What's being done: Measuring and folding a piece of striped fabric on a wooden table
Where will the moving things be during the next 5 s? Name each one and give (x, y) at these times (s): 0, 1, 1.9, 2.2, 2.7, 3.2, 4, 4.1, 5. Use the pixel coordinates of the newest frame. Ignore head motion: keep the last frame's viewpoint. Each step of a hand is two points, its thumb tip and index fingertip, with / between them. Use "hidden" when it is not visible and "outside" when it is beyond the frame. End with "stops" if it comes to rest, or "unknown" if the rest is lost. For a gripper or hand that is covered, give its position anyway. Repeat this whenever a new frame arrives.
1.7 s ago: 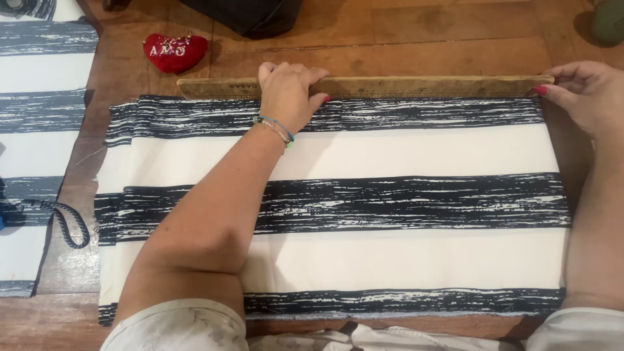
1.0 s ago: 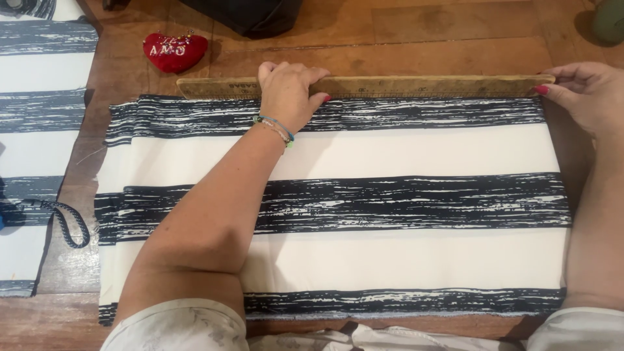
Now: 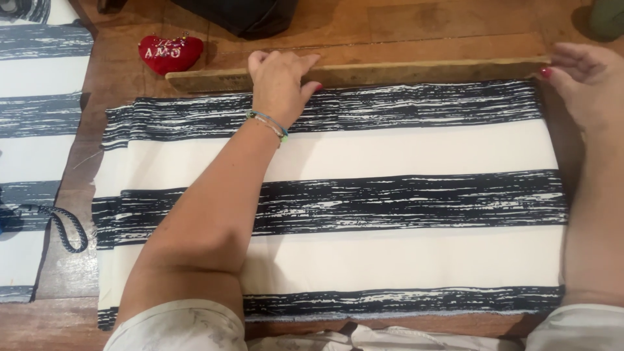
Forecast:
wooden ruler: (359, 74) (361, 70) (358, 67) (344, 70) stops
left hand: (320, 85)/(318, 61) (306, 77)/(330, 66) (353, 109)/(321, 90) (349, 120)/(321, 94) (332, 113)/(329, 70) (330, 110)/(327, 75) (333, 93)/(331, 71) (329, 91)/(332, 76) (134, 41)/(135, 35)
right hand: (541, 71)/(555, 44) (530, 92)/(528, 64) (521, 82)/(516, 66) (404, 89)/(398, 80) (335, 97)/(337, 83) (334, 93)/(340, 84) (329, 79)/(336, 76) (329, 83)/(334, 79) (329, 90)/(328, 86)

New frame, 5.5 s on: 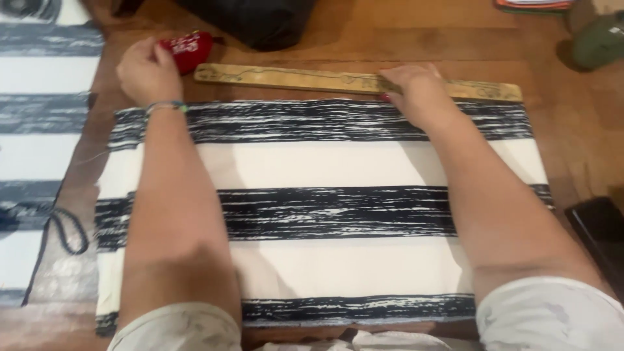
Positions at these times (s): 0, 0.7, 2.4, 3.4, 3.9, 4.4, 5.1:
wooden ruler: (359, 82) (562, 72) (546, 82) stops
black and cream striped fabric: (331, 213) (331, 213) (365, 208) (340, 200) (352, 195) (356, 215) (351, 215)
left hand: (156, 46)/(154, 38) (149, 44)/(133, 28) (151, 258)/(124, 234) (268, 317)/(250, 261) (275, 312)/(256, 259) (161, 229)/(124, 216) (156, 219)/(141, 226)
right hand: (387, 92)/(381, 71) (532, 22)/(543, 35) outside (461, 223)/(465, 189) (547, 209)/(558, 202) (551, 216)/(570, 207) (532, 205)/(539, 188)

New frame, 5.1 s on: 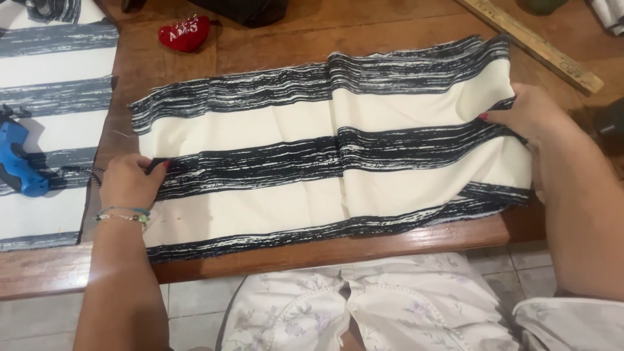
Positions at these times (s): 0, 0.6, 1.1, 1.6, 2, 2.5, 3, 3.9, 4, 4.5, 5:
black and cream striped fabric: (333, 154) (317, 125) (337, 73) (308, 167) stops
left hand: (165, 165)/(153, 173) (192, 200)/(151, 154) (326, 211)/(323, 174) (292, 243)/(300, 214) (269, 255)/(273, 212) (289, 209)/(283, 189) (288, 210)/(280, 199) (282, 193)/(276, 194) (282, 193)/(275, 194) (278, 188)/(273, 189) (265, 178)/(262, 180)
right hand: (482, 118)/(489, 105) (425, 31)/(427, 17) (355, 39)/(351, 13) (370, 194)/(352, 171) (363, 252)/(348, 224) (352, 235)/(362, 210) (357, 213)/(364, 208) (358, 202)/(365, 202) (360, 200)/(367, 202) (368, 196)/(374, 198) (370, 192)/(377, 196)

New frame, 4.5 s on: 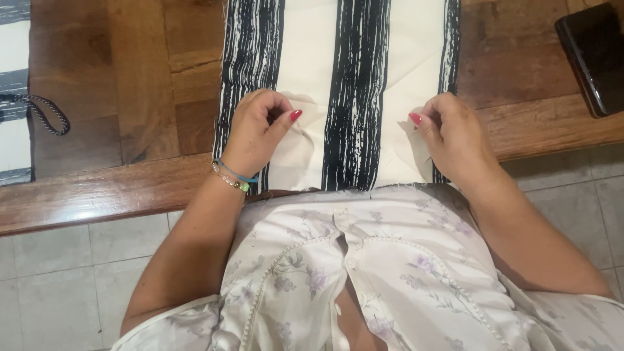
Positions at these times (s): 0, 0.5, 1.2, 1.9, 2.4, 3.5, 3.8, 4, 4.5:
black and cream striped fabric: (357, 60) (357, 60) (357, 60) (357, 60) (357, 60) (357, 60) (357, 60) (357, 60) (344, 6)
sewing pin: (295, 127) (285, 116) hidden hidden hidden hidden hidden hidden hidden
sewing pin: (406, 122) (423, 126) hidden hidden hidden hidden hidden hidden hidden
left hand: (297, 111)/(290, 113) (279, 97)/(275, 102) (335, 131)/(329, 133) (358, 163)/(353, 159) (358, 170)/(364, 159) (313, 195)/(315, 145) (303, 186)/(302, 147) (279, 183)/(274, 141) (273, 204)/(272, 150)
right hand: (418, 116)/(424, 118) (424, 109)/(433, 115) (413, 133)/(414, 136) (358, 157)/(362, 158) (359, 165)/(373, 150) (522, 350)/(477, 335) (446, 277)/(441, 265) (429, 181)/(419, 166) (409, 185)/(385, 154)

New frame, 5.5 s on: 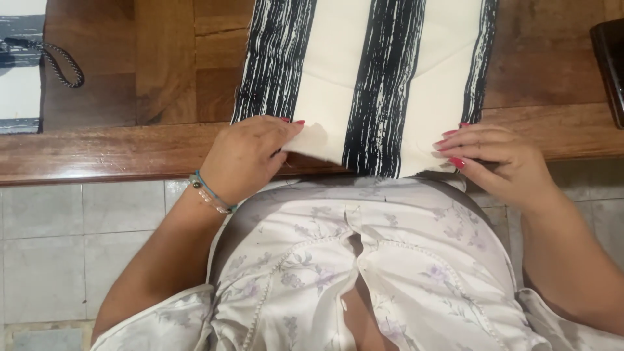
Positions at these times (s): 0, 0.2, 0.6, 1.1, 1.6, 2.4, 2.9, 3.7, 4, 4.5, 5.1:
black and cream striped fabric: (385, 59) (388, 54) (389, 52) (387, 51) (392, 20) outside outside (395, 21) outside stops
left hand: (282, 146)/(300, 127) (285, 122)/(295, 117) (291, 128)/(295, 119) (292, 142)/(293, 125) (270, 141)/(289, 131) (273, 147)/(289, 130) (270, 105)/(286, 100) (249, 139)/(250, 128) (263, 109)/(226, 109) (251, 119)/(238, 80) (253, 120)/(240, 75)
right hand: (453, 159)/(443, 156) (448, 165)/(442, 150) (447, 166)/(442, 156) (460, 133)/(460, 128) (457, 140)/(458, 133) (453, 150)/(453, 142) (463, 132)/(451, 130) (472, 172)/(446, 166) (371, 136)/(358, 135) (265, 103)/(263, 90) (264, 89)/(267, 85)

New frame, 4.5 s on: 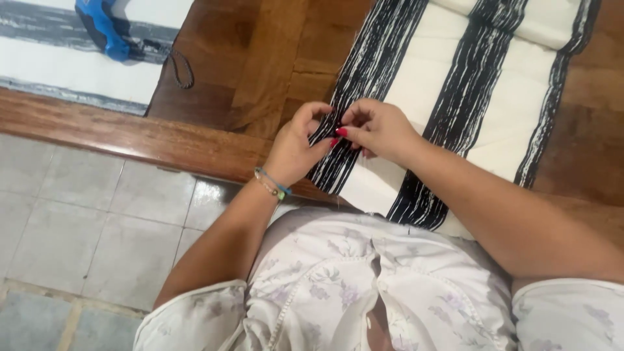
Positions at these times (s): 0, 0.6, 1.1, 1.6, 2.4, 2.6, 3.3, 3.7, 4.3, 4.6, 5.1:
red heart pincushion: outside outside outside outside (448, 59) (449, 74) (444, 74) (444, 74) (447, 75) (447, 75) (451, 83)
left hand: (327, 144)/(327, 110) (327, 145)/(329, 107) (329, 145)/(329, 106) outside (430, 85)/(437, 47) (429, 108)/(439, 66) (428, 108)/(436, 72) (429, 116)/(439, 68) (434, 111)/(440, 69) (432, 112)/(441, 67) (436, 121)/(452, 74)
right hand: (344, 134)/(345, 123) (348, 122)/(350, 120) (379, 96)/(379, 98) (521, 63)/(525, 63) (512, 67)/(521, 68) (486, 84)/(489, 83) (453, 92)/(458, 91) (513, 126)/(501, 115) (581, 161)/(532, 170) (596, 143)/(515, 174) (472, 84)/(469, 79)

